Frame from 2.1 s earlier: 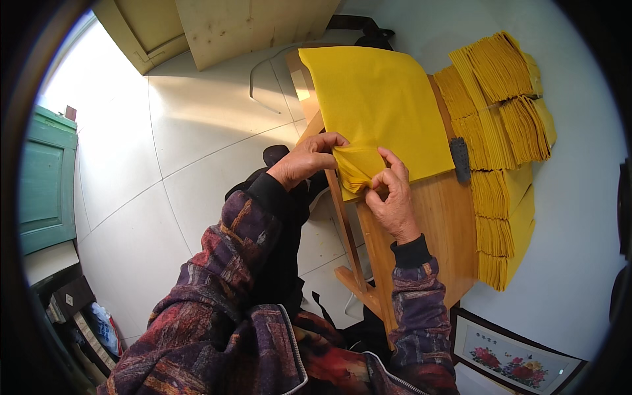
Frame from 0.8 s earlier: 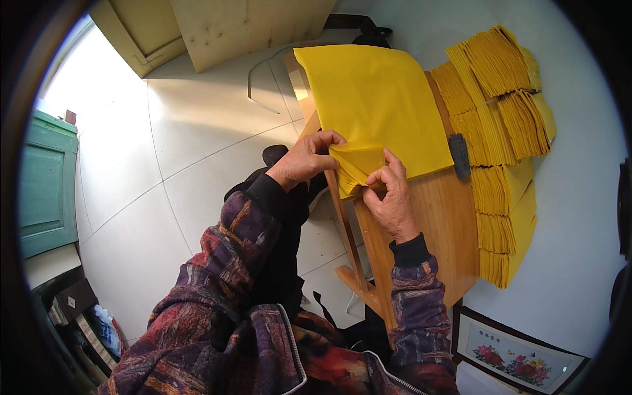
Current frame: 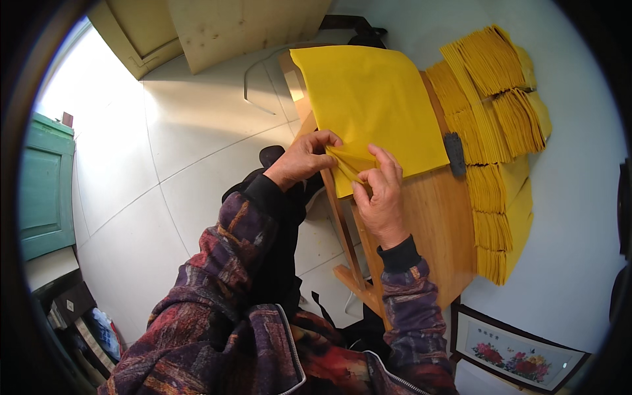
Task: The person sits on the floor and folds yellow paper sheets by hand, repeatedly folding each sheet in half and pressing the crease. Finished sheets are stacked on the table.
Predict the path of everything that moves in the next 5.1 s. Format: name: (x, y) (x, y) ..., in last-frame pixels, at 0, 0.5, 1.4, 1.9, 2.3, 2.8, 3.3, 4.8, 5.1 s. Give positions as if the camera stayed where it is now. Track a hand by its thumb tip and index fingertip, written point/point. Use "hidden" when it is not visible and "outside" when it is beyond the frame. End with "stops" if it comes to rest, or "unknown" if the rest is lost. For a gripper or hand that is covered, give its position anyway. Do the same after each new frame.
left hand: (335, 165)/(342, 150) (333, 160)/(333, 152) (343, 152)/(342, 152) (344, 154)/(345, 153) (344, 153)/(346, 154) (335, 166)/(345, 151) (344, 155)/(345, 154) (342, 155)/(344, 154) (338, 158)/(345, 152)
right hand: (357, 183)/(363, 179) (369, 174)/(377, 169) (426, 190)/(426, 189) (364, 192)/(362, 184) (368, 185)/(369, 183) (367, 185)/(371, 184) (368, 186)/(376, 169) (365, 188)/(365, 182) (364, 185)/(367, 183)

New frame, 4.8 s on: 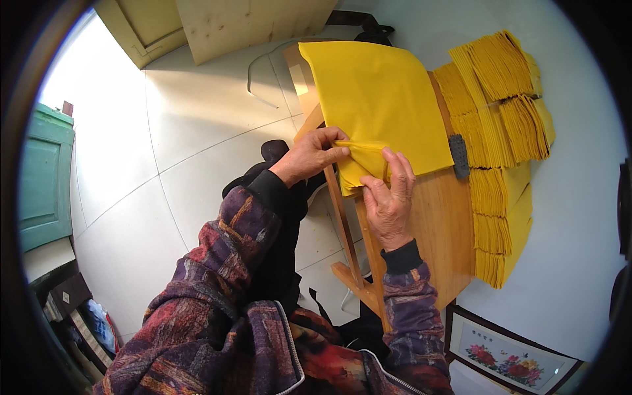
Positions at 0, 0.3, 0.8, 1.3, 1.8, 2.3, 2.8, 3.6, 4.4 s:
left hand: (347, 152)/(349, 151) (343, 155)/(350, 149) (348, 152)/(350, 150) (348, 152)/(350, 150) (333, 164)/(351, 149) (338, 167)/(351, 148) (350, 150)/(349, 151) (341, 148)/(339, 149) (350, 149)/(351, 151)
right hand: (369, 186)/(369, 180) (369, 183)/(371, 181) (370, 184)/(378, 169) (366, 183)/(367, 181) (366, 183)/(372, 181) (365, 184)/(371, 183) (366, 190)/(376, 174) (454, 175)/(460, 172) (366, 196)/(364, 183)

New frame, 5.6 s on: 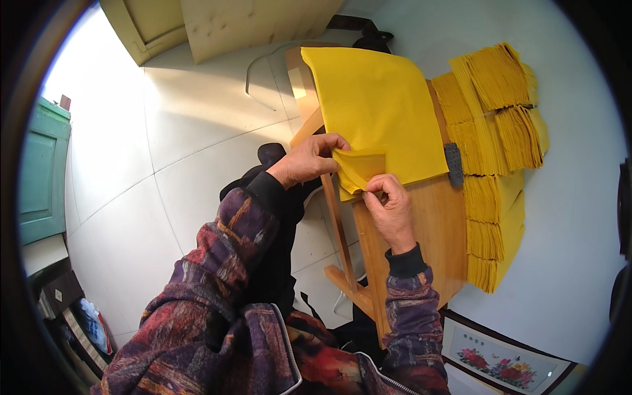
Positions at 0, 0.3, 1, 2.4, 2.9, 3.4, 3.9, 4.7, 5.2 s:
batch of yellow paper sheets: (375, 115) (376, 116) (388, 126) (416, 269) (406, 259) (403, 258) (403, 257) (412, 271) (414, 273)
left hand: (338, 167)/(350, 155) (346, 159)/(347, 157) (336, 161)/(328, 108) (370, 211)/(380, 195) (410, 186)/(412, 169) (414, 185)/(416, 171) (416, 183)/(418, 167) (392, 251)/(410, 242) (367, 265)/(385, 248)
right hand: (368, 192)/(372, 190) (373, 192)/(390, 170) (385, 204)/(388, 198) (404, 327)/(410, 321) (425, 296)/(436, 295) (424, 295)/(437, 293) (425, 294)/(436, 290) (427, 307)/(432, 301) (397, 320)/(411, 316)

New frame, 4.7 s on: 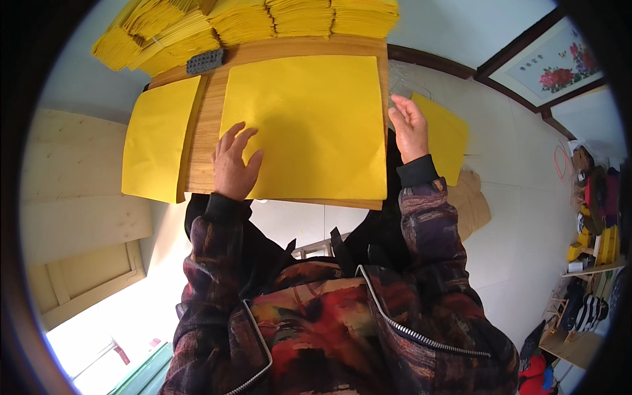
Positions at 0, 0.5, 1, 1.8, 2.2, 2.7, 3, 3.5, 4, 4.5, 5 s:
batch of yellow paper sheets: (306, 126) (305, 126) (297, 129) (294, 127) (295, 129) (295, 132) (293, 131) (294, 133) (294, 135) (298, 142) (296, 145)
left hand: (258, 153)/(253, 131) (267, 183)/(255, 159) (278, 195)/(268, 168) (268, 192)/(275, 185) (292, 191)/(283, 177) (294, 192)/(283, 178) (291, 187)/(282, 168) (291, 187)/(282, 167) (296, 189)/(281, 168) (296, 188)/(282, 171) (290, 187)/(282, 170)
right hand: (390, 112)/(391, 100) (379, 161)/(388, 140) (361, 192)/(361, 170) (346, 190)/(343, 185) (342, 171)/(343, 172) (314, 193)/(321, 176) (307, 186)/(320, 174) (305, 192)/(315, 173) (307, 193)/(312, 176) (311, 191)/(314, 173) (316, 191)/(315, 171)

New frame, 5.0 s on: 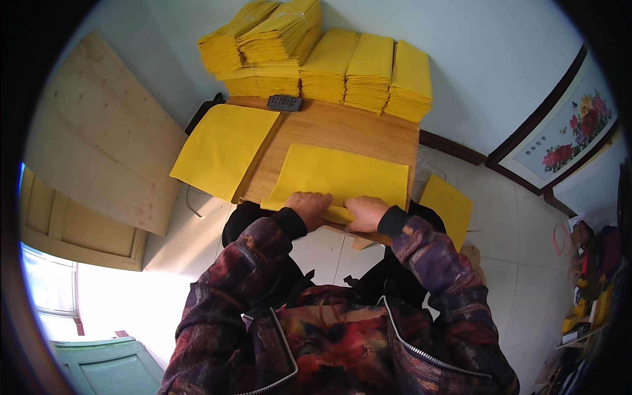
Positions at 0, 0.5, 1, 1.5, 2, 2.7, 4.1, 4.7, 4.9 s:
batch of yellow paper sheets: (341, 189) (334, 192) (333, 197) (333, 205) (330, 208) (325, 216) (320, 190) (357, 162) (350, 165)
left hand: (327, 221)/(324, 206) (319, 226)/(315, 212) (318, 222)/(316, 211) (319, 222)/(320, 208) (320, 223)/(319, 212) (316, 225)/(319, 208) (337, 209)/(346, 188) (366, 201)/(367, 185) (363, 203)/(365, 190)
right hand: (348, 227)/(350, 213) (350, 224)/(352, 209) (350, 223)/(351, 209) (351, 228)/(351, 215) (352, 227)/(351, 215) (343, 239)/(341, 221) (332, 235)/(326, 211) (336, 208)/(336, 185) (337, 208)/(338, 185)

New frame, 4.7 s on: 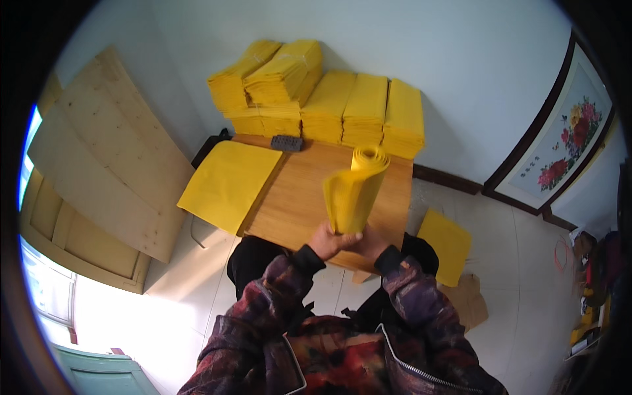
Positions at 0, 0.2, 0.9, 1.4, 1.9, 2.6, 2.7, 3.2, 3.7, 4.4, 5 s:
batch of yellow paper sheets: (353, 199) (346, 202) (320, 227) (311, 239) (312, 237) (337, 217) (342, 213) (339, 213) (340, 212) (346, 205) (346, 208)
left hand: (360, 235)/(362, 220) (358, 237)/(360, 225) (337, 237)/(343, 223) (313, 251)/(332, 232) (322, 240)/(326, 232) (343, 242)/(348, 236) (340, 251)/(346, 247) (339, 275)/(340, 262) (344, 285)/(351, 256) (305, 248)/(298, 219) (285, 230)/(276, 212)
right hand: (333, 242)/(334, 220) (335, 242)/(336, 221) (354, 277)/(344, 269) (346, 286)/(330, 270) (334, 263)/(338, 245) (367, 216)/(369, 211) (369, 204)/(369, 201) (375, 175)/(374, 171) (374, 171)/(374, 163) (383, 173)/(384, 159) (402, 252)/(404, 242)

